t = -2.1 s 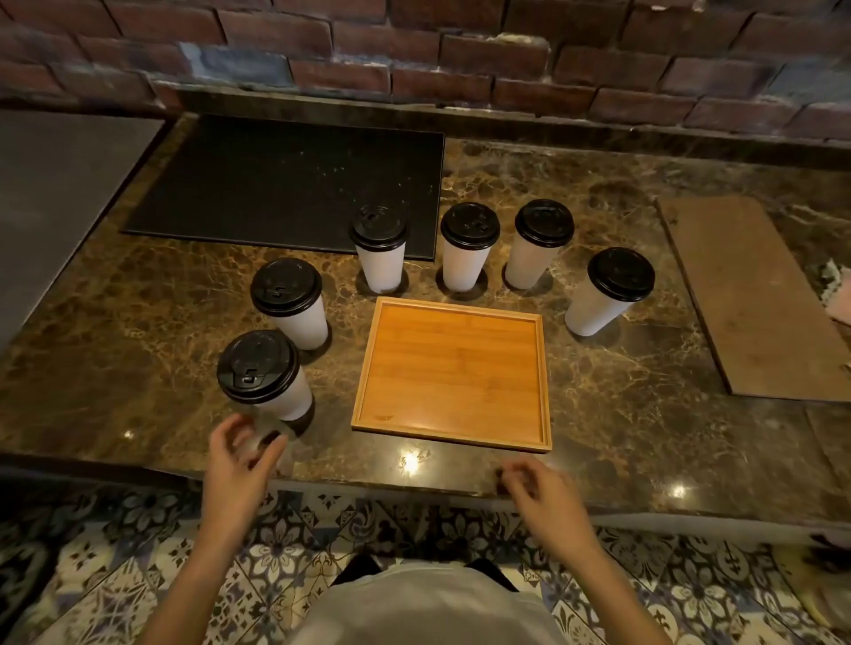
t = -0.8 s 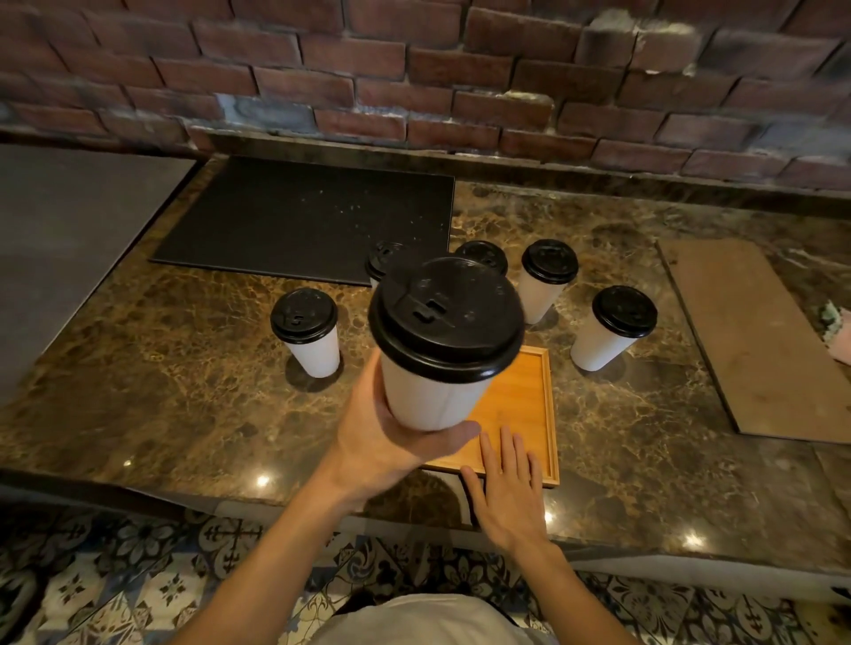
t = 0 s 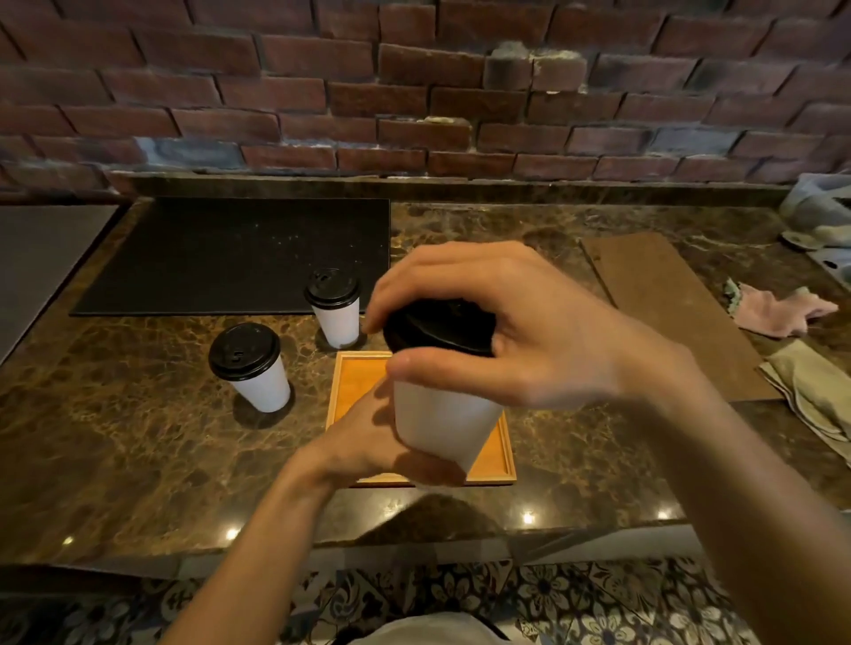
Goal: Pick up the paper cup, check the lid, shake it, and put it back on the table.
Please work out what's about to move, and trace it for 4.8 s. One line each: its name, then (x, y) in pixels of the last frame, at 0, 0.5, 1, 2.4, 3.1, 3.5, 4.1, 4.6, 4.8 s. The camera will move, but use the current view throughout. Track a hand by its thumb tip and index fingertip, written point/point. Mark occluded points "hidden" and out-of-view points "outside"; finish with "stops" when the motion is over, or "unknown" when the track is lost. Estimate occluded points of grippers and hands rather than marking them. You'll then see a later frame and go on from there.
white paper cup with black lid: (445, 386) (432, 315) (432, 292) (403, 272) (416, 290) (427, 310) (449, 313) (452, 313) (456, 307)
left hand: (467, 469)/(479, 377) (482, 374)/(433, 288) (484, 347)/(440, 270) (463, 323)/(408, 242) (469, 337)/(426, 248) (453, 373)/(422, 292) (464, 374)/(438, 309) (471, 381)/(445, 298) (482, 385)/(473, 309)
right hand: (392, 341)/(366, 305) (385, 221)/(391, 219) (366, 198)/(393, 196) (313, 182)/(325, 181) (364, 190)/(440, 93) (370, 356)/(433, 270) (382, 330)/(459, 263) (404, 332)/(458, 259) (409, 325)/(452, 257)

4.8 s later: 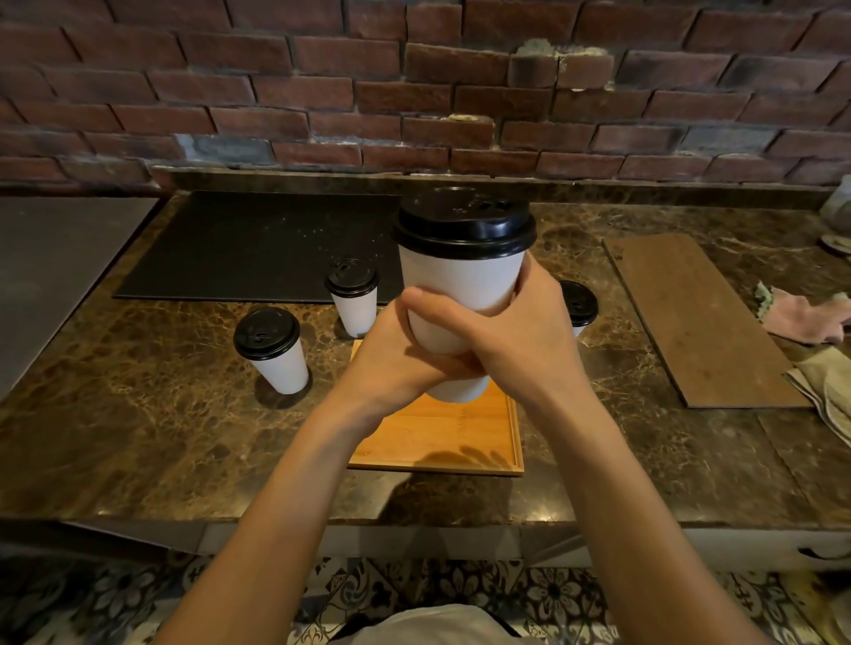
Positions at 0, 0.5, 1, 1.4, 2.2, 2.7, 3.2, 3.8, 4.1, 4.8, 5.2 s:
white paper cup with black lid: (460, 286) (464, 310) (458, 285) (463, 285) (463, 296) (454, 283) (459, 290) (465, 303) (458, 291) (465, 278) (466, 285)
left hand: (485, 364)/(478, 291) (493, 382)/(492, 311) (480, 351)/(465, 297) (484, 357)/(475, 303) (485, 367)/(482, 314) (469, 351)/(466, 294) (481, 356)/(487, 309) (479, 361)/(487, 315) (483, 354)/(474, 303) (481, 346)/(468, 294) (486, 355)/(490, 299)
right hand: (411, 297)/(459, 239) (441, 325)/(435, 275) (417, 302)/(455, 242) (430, 298)/(450, 245) (432, 313)/(445, 257) (403, 302)/(456, 240) (429, 309)/(444, 253) (439, 318)/(442, 272) (426, 307)/(452, 254) (419, 291)/(465, 240) (438, 314)/(447, 256)

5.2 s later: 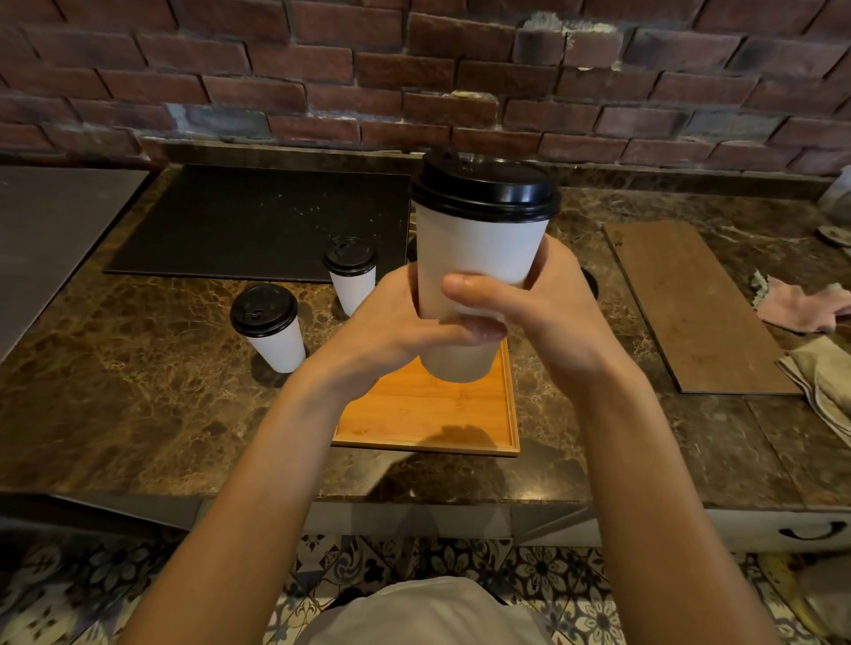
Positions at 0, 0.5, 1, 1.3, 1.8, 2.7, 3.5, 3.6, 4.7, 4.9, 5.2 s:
left hand: (493, 331)/(498, 276) (497, 336)/(513, 275) (501, 315)/(487, 261) (496, 316)/(472, 259) (501, 322)/(479, 261) (506, 330)/(505, 271) (489, 320)/(476, 263) (498, 319)/(480, 249) (508, 329)/(504, 268) (505, 332)/(490, 272) (481, 314)/(474, 258)
right hand: (446, 287)/(455, 230) (463, 293)/(453, 245) (445, 270)/(463, 217) (426, 265)/(475, 212) (442, 262)/(480, 212) (462, 286)/(463, 237) (430, 259)/(486, 216) (432, 260)/(487, 211) (456, 270)/(466, 220) (445, 263)/(470, 209) (424, 258)/(482, 206)

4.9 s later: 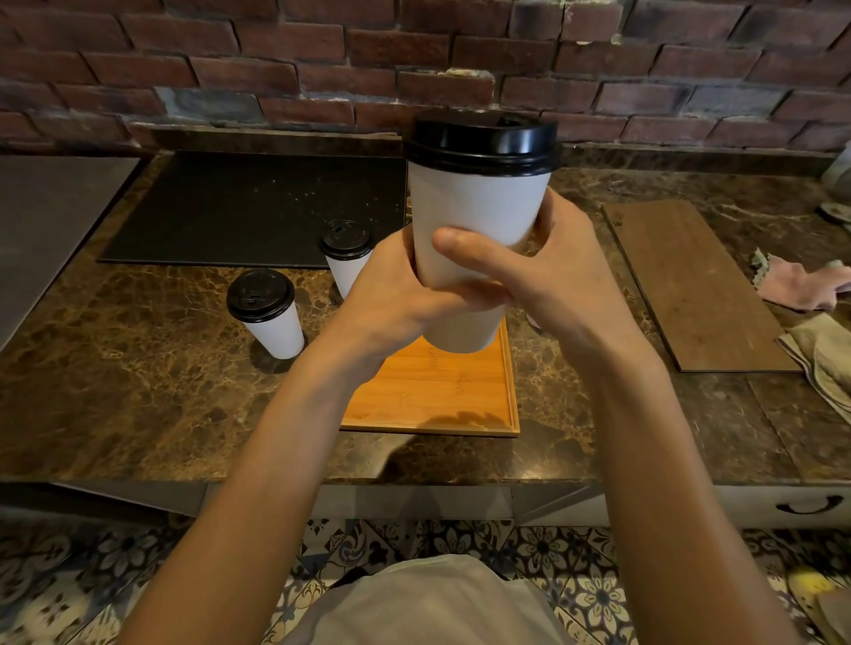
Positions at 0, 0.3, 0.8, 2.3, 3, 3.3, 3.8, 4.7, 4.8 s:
white paper cup with black lid: (472, 223) (468, 221) (474, 216) (471, 226) (478, 232) (475, 237) (468, 219) (470, 252) (471, 255)
left hand: (502, 306)/(486, 246) (479, 291)/(471, 234) (498, 298)/(470, 234) (482, 296)/(469, 235) (494, 311)/(507, 241) (495, 313)/(505, 252) (484, 295)/(471, 230) (484, 338)/(509, 261) (486, 341)/(512, 264)
right hand: (440, 236)/(466, 182) (419, 231)/(478, 179) (433, 221)/(481, 176) (426, 237)/(479, 193) (464, 255)/(467, 201) (451, 262)/(460, 208) (424, 240)/(475, 174) (461, 283)/(450, 214) (464, 286)/(447, 218)

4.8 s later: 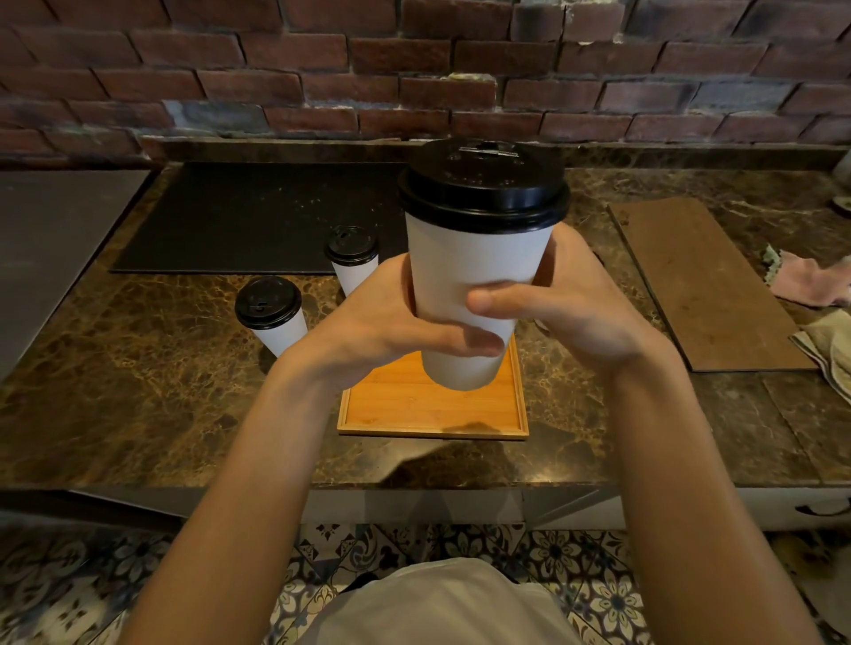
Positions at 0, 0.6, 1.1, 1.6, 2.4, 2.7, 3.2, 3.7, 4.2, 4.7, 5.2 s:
white paper cup with black lid: (475, 258) (475, 232) (467, 226) (479, 226) (474, 229) (469, 229) (473, 225) (472, 241) (476, 228) stops
left hand: (492, 344)/(516, 266) (499, 318)/(499, 255) (491, 300)/(478, 236) (510, 310)/(512, 243) (491, 301)/(484, 243) (490, 295)/(472, 237) (494, 304)/(481, 240) (488, 312)/(492, 250) (495, 297)/(483, 240) (493, 291)/(473, 229) (489, 299)/(477, 238)
right hand: (468, 289)/(450, 221) (441, 257)/(463, 191) (426, 242)/(470, 187) (448, 252)/(471, 188) (447, 249)/(461, 193) (429, 249)/(469, 188) (444, 248)/(472, 185) (463, 258)/(459, 210) (455, 242)/(468, 193) (433, 237)/(483, 176) (456, 245)/(473, 198)

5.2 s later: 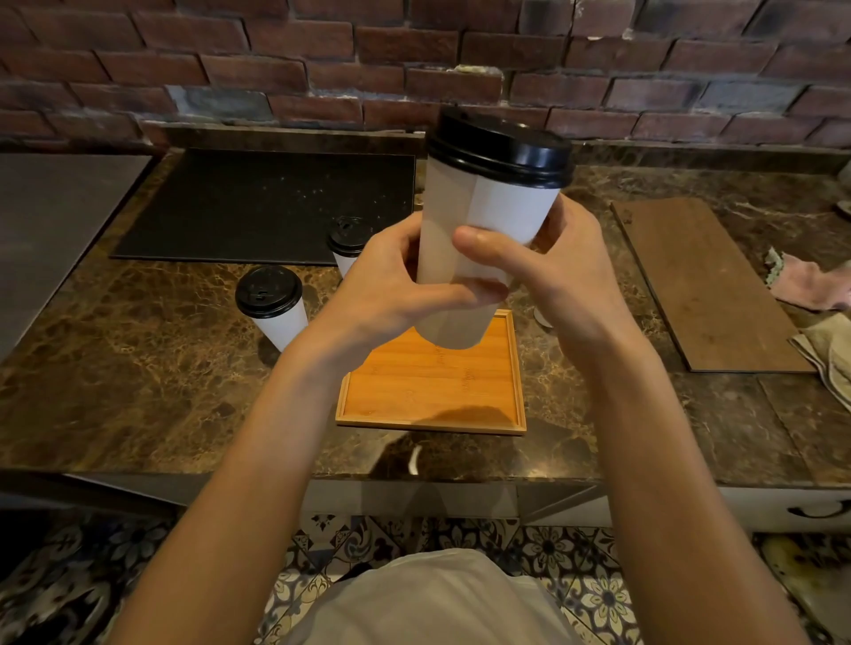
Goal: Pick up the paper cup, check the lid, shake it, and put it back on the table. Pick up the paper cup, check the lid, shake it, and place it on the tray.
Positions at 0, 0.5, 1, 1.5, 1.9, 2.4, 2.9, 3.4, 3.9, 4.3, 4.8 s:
white paper cup with black lid: (479, 223) (466, 251) (446, 331) (429, 353) (400, 319) (372, 289) stops
white paper cup with black lid: (275, 309) (275, 309) (275, 309) (275, 309) (275, 309) (275, 309) (275, 309) (272, 306) (277, 243) (395, 186) (499, 237)
left hand: (492, 292)/(482, 230) (395, 317)/(384, 274) (317, 398)/(305, 377) (317, 389)/(309, 365) (319, 388)/(311, 366) (318, 388)/(310, 369) (323, 402)/(307, 367) (324, 412)/(304, 386) (324, 390)/(313, 371) (324, 325)/(320, 303) (563, 367)/(454, 181)
right hand: (461, 236)/(479, 189) (436, 285)/(479, 207) (413, 360)/(458, 300) (400, 376)/(438, 326) (374, 340)/(408, 293) (348, 309)/(387, 270) (277, 361)/(325, 315) (253, 331)/(295, 295) (250, 285)/(304, 227) (350, 231)/(410, 151) (437, 292)/(502, 192)

